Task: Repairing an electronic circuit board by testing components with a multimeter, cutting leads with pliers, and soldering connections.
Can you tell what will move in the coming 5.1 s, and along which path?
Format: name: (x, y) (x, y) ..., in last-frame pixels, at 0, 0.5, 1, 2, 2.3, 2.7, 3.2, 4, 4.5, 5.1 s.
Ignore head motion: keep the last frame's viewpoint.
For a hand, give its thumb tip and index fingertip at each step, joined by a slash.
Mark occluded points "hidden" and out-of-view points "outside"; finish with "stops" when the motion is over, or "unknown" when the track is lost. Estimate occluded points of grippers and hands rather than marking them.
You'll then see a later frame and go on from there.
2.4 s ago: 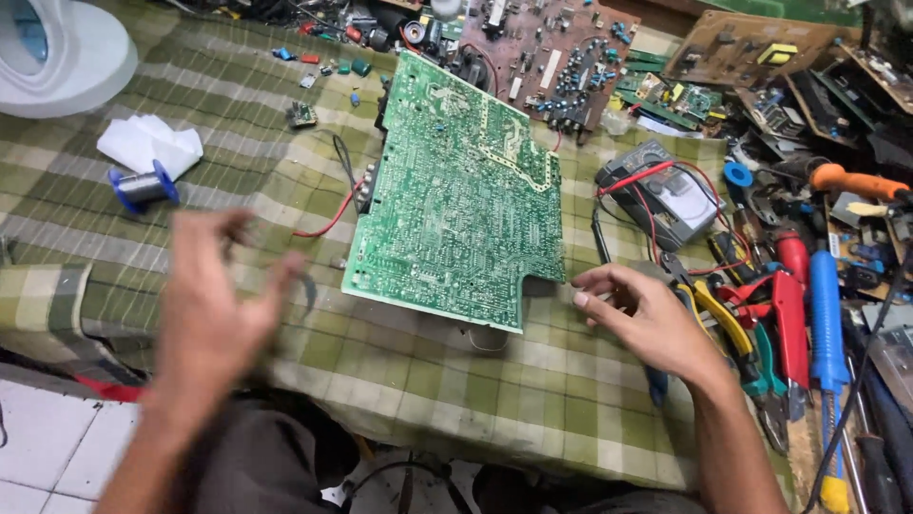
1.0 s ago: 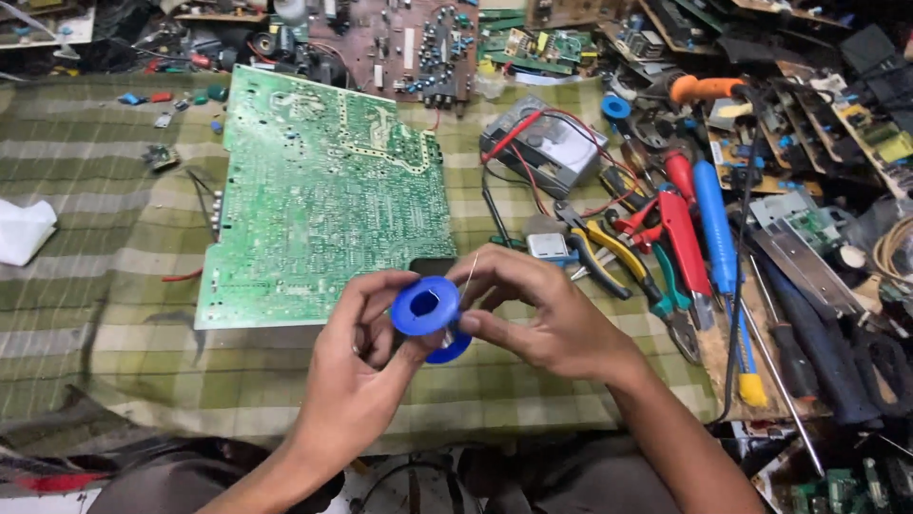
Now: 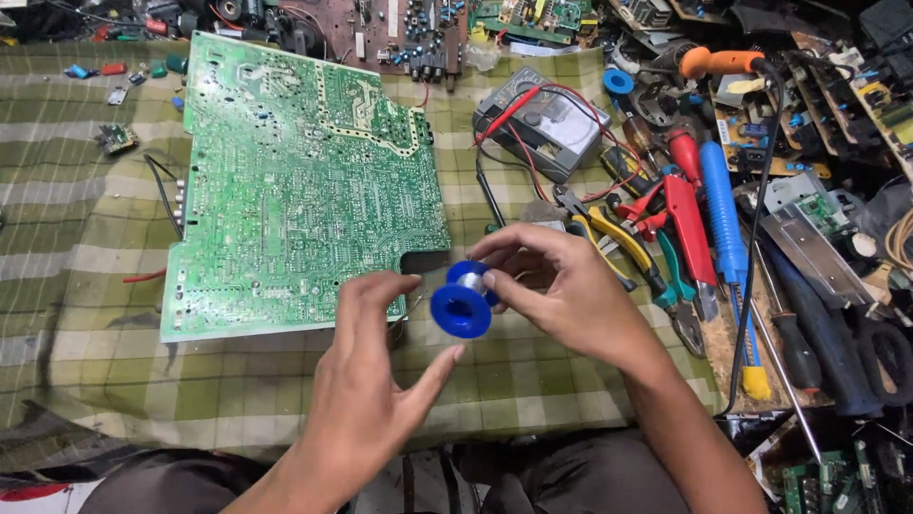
blue solder wire spool: (465, 298) (502, 289) (519, 243) (485, 280) (487, 292) (501, 276) (473, 260) (475, 268) stops
orange-handled soldering iron: (698, 61) (698, 61) (698, 61) (698, 61) (698, 61) (698, 61) (698, 61) (698, 61) (698, 61) (763, 53)
short piece of solder wire: hidden hidden hidden hidden hidden hidden hidden (408, 351) (422, 382) (425, 361)
left hand: (460, 352)/(412, 281) (462, 392)/(451, 350) (460, 410)/(453, 368) (449, 323)/(447, 298) (419, 294)/(436, 269) (455, 300)/(473, 274) (458, 302)/(480, 289) (412, 378)/(395, 374) (407, 407)/(410, 400) (419, 380)/(423, 381)
right hand: (484, 279)/(473, 260) (506, 299)/(492, 276) (499, 283)/(537, 260) (491, 302)/(503, 270) (490, 318)/(476, 292) (482, 303)/(481, 259) (470, 291)/(472, 261) (485, 311)/(472, 227) (722, 98)/(765, 83) (830, 54)/(845, 50)

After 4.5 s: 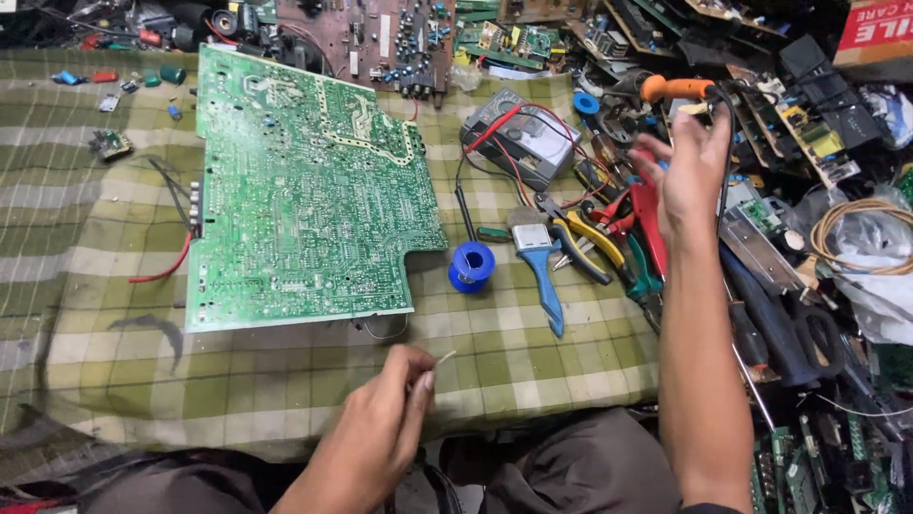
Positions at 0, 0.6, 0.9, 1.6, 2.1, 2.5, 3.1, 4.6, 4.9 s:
orange-handled soldering iron: (656, 89) (698, 80) (701, 179) (589, 288) (579, 286) (580, 288) (574, 289) (580, 291) (582, 289)
short piece of solder wire: (441, 361) (441, 344) (453, 329) (461, 289) (457, 283) stops
left hand: (431, 383)/(430, 379) (437, 360)/(439, 363) (450, 341)/(453, 348) (462, 308)/(463, 315) (457, 300)/(460, 306) (454, 298)/(458, 305) (453, 297)/(456, 304) (457, 294)/(459, 298) (459, 294)/(461, 296)
right hand: (681, 115)/(712, 105) (761, 81)/(771, 79) (742, 192)/(762, 190) (627, 297)/(641, 295) (614, 294)/(633, 294) (619, 295)/(635, 294) (613, 298)/(633, 296) (621, 301)/(642, 298) (622, 297)/(644, 297)

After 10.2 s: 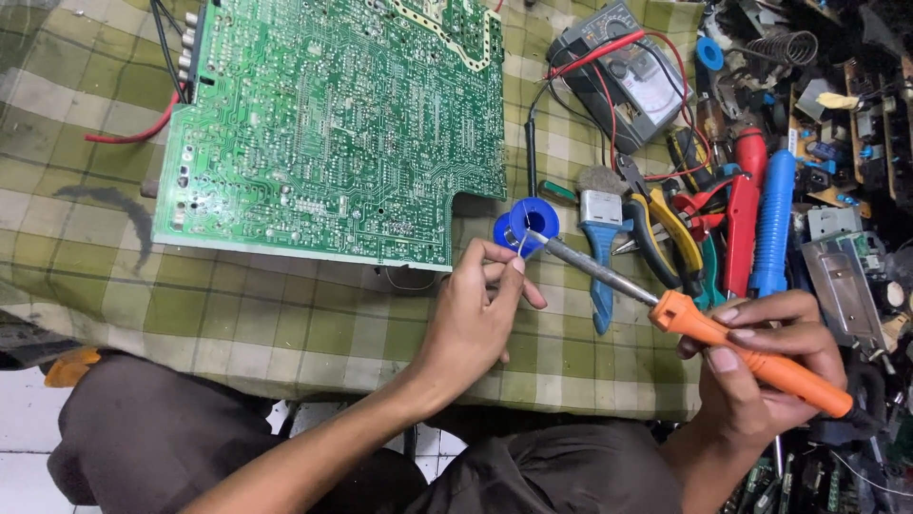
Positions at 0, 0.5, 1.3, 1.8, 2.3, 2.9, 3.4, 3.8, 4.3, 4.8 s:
orange-handled soldering iron: (689, 320) (721, 327) (862, 250) (672, 132) (531, 211) (510, 228) (532, 217) (565, 214) (559, 212) (516, 218)
short piece of solder wire: (521, 247) (523, 252) (267, 215) (156, 241) (182, 199) (74, 130) outside outside (162, 112) (203, 135)
left hand: (521, 266)/(521, 271) (521, 273)/(522, 276) (259, 241)/(267, 205) (137, 264)/(175, 240) (168, 246)/(150, 219) (149, 138)/(213, 116) (103, 121)/(199, 102) (2, 68)/(25, 31) (134, 110)/(80, 38) (197, 95)/(141, 4)
right hand: (722, 345)/(745, 340) (761, 356)/(785, 357) (884, 320)/(826, 264) (720, 203)/(760, 175) (565, 239)/(586, 226) (551, 259)/(561, 248) (578, 246)/(588, 235) (612, 244)/(625, 236) (605, 245)/(620, 229) (565, 241)/(566, 216)

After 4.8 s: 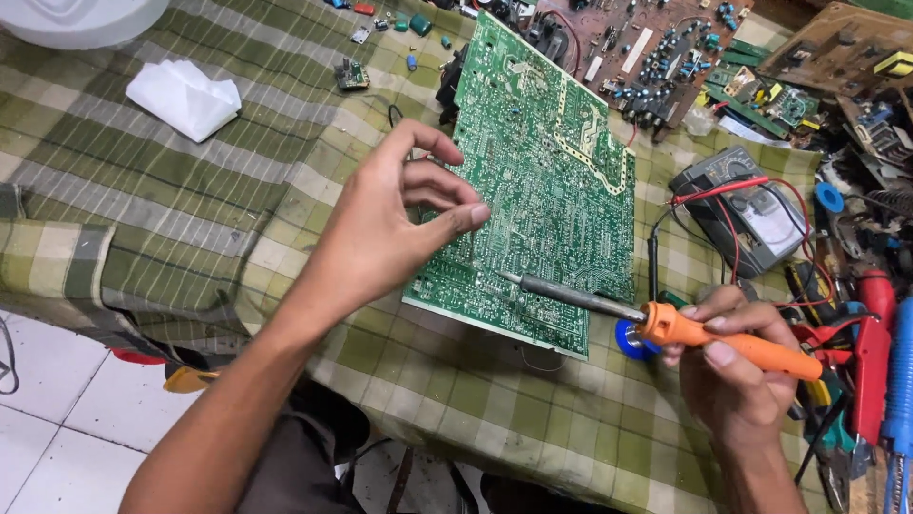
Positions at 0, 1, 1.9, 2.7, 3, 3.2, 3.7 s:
orange-handled soldering iron: (666, 324) (642, 321) stops
right hand: (714, 351)/(714, 330) (687, 345)/(688, 326) (688, 349)/(691, 327) stops

